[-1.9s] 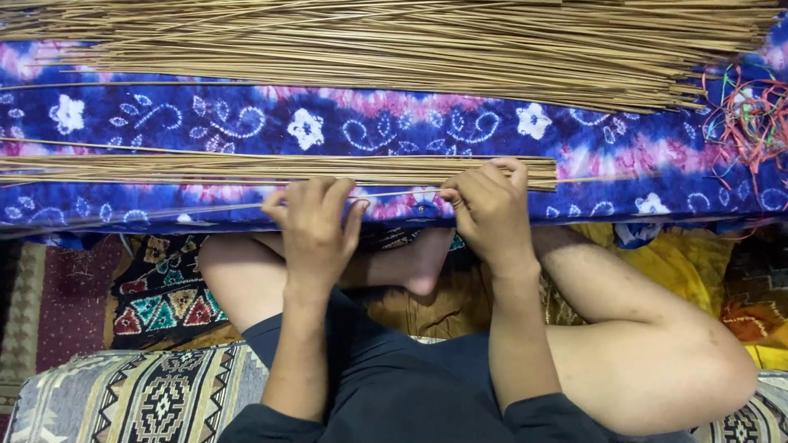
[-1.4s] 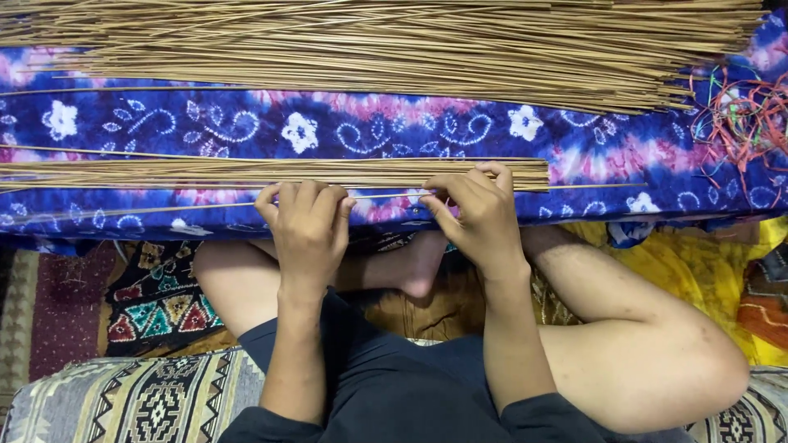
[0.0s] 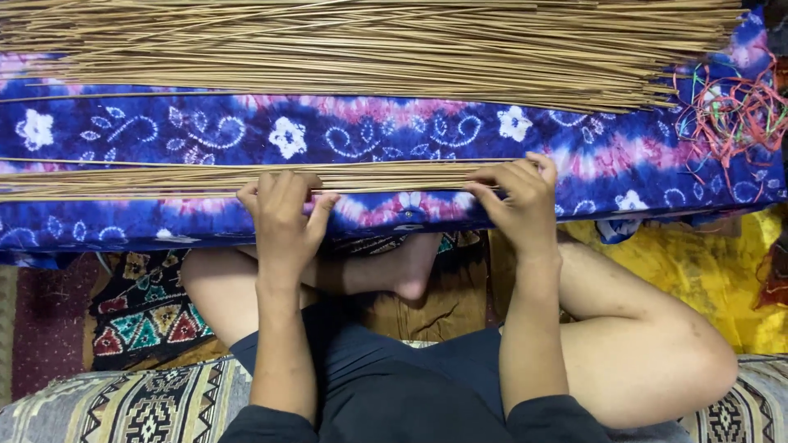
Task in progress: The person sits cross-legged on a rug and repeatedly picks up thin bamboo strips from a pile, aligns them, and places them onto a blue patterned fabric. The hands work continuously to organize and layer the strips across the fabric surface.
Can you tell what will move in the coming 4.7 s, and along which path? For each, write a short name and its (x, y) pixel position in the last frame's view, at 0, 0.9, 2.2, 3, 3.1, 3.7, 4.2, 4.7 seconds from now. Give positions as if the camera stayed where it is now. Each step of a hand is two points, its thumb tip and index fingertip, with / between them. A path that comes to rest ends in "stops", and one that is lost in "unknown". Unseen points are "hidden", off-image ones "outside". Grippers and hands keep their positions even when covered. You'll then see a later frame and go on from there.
small bundle of bamboo strips: (271, 180) (296, 183) (276, 177) (289, 175) (289, 175) (282, 175) (280, 175) (292, 175)
left hand: (340, 191)/(322, 187) (355, 195)/(339, 166) (354, 183)/(334, 168) stops
right hand: (463, 184)/(469, 179) (545, 176)/(540, 139) (501, 167)/(497, 160) (507, 160)/(497, 146) (501, 162)/(493, 153) (499, 165)/(496, 154) (494, 179)/(495, 163) (531, 172)/(540, 134)

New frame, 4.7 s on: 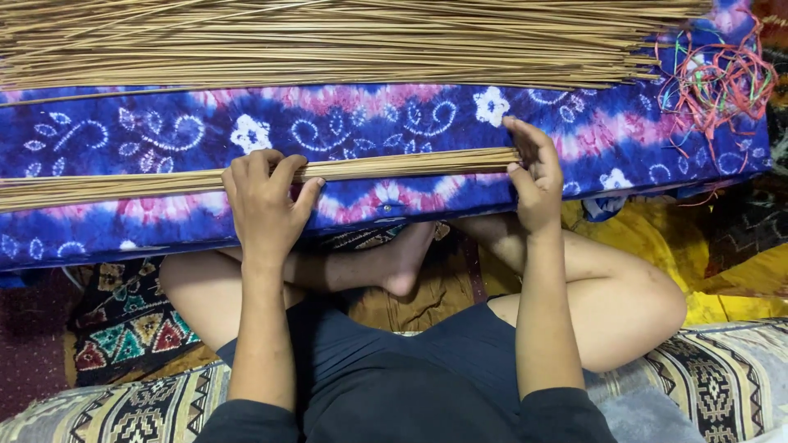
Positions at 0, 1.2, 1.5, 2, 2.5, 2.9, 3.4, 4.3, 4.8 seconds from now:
small bundle of bamboo strips: (259, 177) (231, 180) stops
single thin bamboo strip: hidden hidden hidden hidden (219, 196) (221, 213) (229, 229) (290, 224) (307, 222)
left hand: (322, 177)/(302, 164) (325, 99)/(315, 89) (318, 91)/(306, 84) (301, 87)/(296, 90) (286, 167)/(278, 173) (278, 199)/(269, 205) (314, 208)/(313, 209) (257, 229)/(249, 235) (275, 224)/(266, 238)
right hand: (506, 162)/(513, 122) (452, 107)/(442, 84) (453, 107)/(443, 84) (455, 121)/(452, 87) (412, 154)/(416, 154) (435, 189)/(439, 192) (408, 192)/(411, 194) (446, 193)/(449, 193) (425, 200)/(426, 198)

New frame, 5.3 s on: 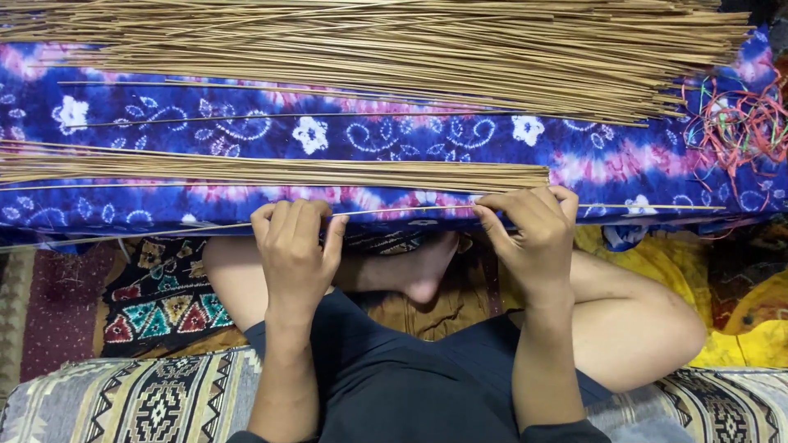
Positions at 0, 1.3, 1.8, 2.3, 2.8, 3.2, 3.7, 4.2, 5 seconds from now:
single thin bamboo strip: (363, 212) (389, 197) (385, 187) (382, 195) (364, 208) (337, 208) (334, 215) (341, 214) (346, 219)
left hand: (348, 211)/(330, 215) (354, 198)/(341, 195) (340, 189)/(335, 187) (353, 196)/(352, 197) (349, 204)/(347, 206) (347, 205)/(343, 205) (384, 212)/(376, 211) (371, 209)/(363, 212) (370, 211)/(357, 217)
right hand: (476, 203)/(477, 204) (463, 198)/(462, 200) (479, 181)/(479, 183) (478, 186)/(478, 190) (456, 202)/(459, 203) (460, 202)/(463, 200) (438, 217)/(441, 214) (445, 213)/(447, 213) (445, 218)/(444, 217)

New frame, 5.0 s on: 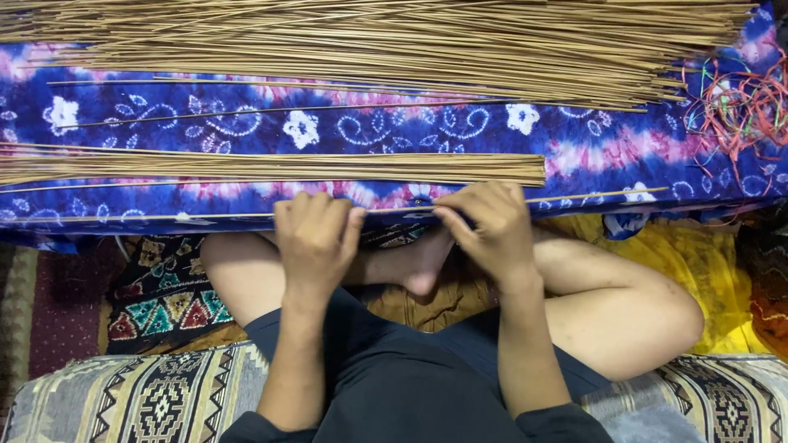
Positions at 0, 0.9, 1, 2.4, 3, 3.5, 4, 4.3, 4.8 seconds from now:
single thin bamboo strip: (339, 213) (338, 200) (341, 205) (323, 204) (328, 200) (331, 201) (333, 205) (331, 214) (320, 217)
left hand: (362, 204)/(350, 211) (353, 196)/(342, 200) (358, 202)/(345, 202) (333, 198)/(319, 205) (323, 193)/(301, 201) (326, 189)/(306, 200) (350, 204)/(330, 205) (376, 207)/(360, 211) (371, 209)/(355, 213)
right hand: (438, 208)/(437, 207) (451, 193)/(453, 193) (455, 197)/(454, 196) (469, 198)/(469, 195) (477, 196)/(477, 194) (481, 192)/(481, 192) (452, 197)/(451, 196) (434, 204)/(434, 202) (423, 209)/(421, 208)

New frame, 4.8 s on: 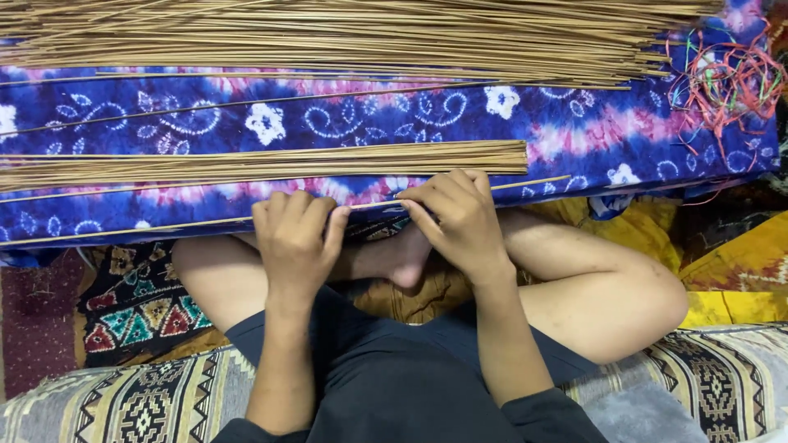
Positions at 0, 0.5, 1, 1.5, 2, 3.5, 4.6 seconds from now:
single thin bamboo strip: (295, 214) (307, 215) (344, 211) (318, 216) (326, 201) (308, 218) (304, 213)
left hand: (349, 203)/(333, 208) (343, 207)/(333, 212) (340, 206)/(333, 212) (350, 208)/(334, 214) (318, 200)/(304, 203) (381, 205)/(374, 207) (377, 204)/(365, 210)
right hand: (403, 202)/(401, 201) (398, 208)/(396, 205) (416, 202)/(414, 200) (429, 199)/(430, 196) (454, 188)/(451, 185) (430, 202)/(433, 199) (419, 205)/(427, 199)

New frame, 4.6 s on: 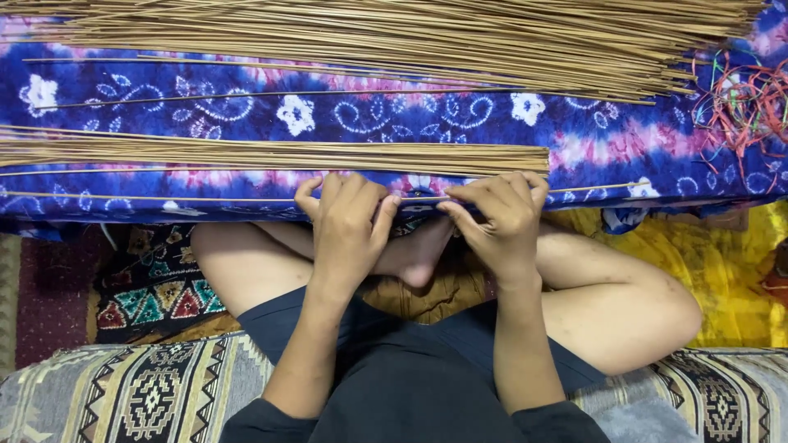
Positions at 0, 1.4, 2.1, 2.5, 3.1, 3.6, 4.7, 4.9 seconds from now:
small bundle of bamboo strips: (273, 155) (307, 149) (304, 150) (310, 150) (304, 148) (299, 147) (314, 146) (309, 147)
left hand: (398, 195)/(386, 200) (314, 152)/(305, 152) (340, 161)/(313, 134) (360, 169)/(345, 129) (364, 156)/(347, 140) stops
right hand: (440, 198)/(448, 193) (501, 162)/(507, 159) (550, 172)/(537, 127) (549, 172)/(523, 146) (518, 158)/(518, 147) (520, 157)/(521, 139) (538, 148)/(535, 119) (560, 149)/(549, 111)

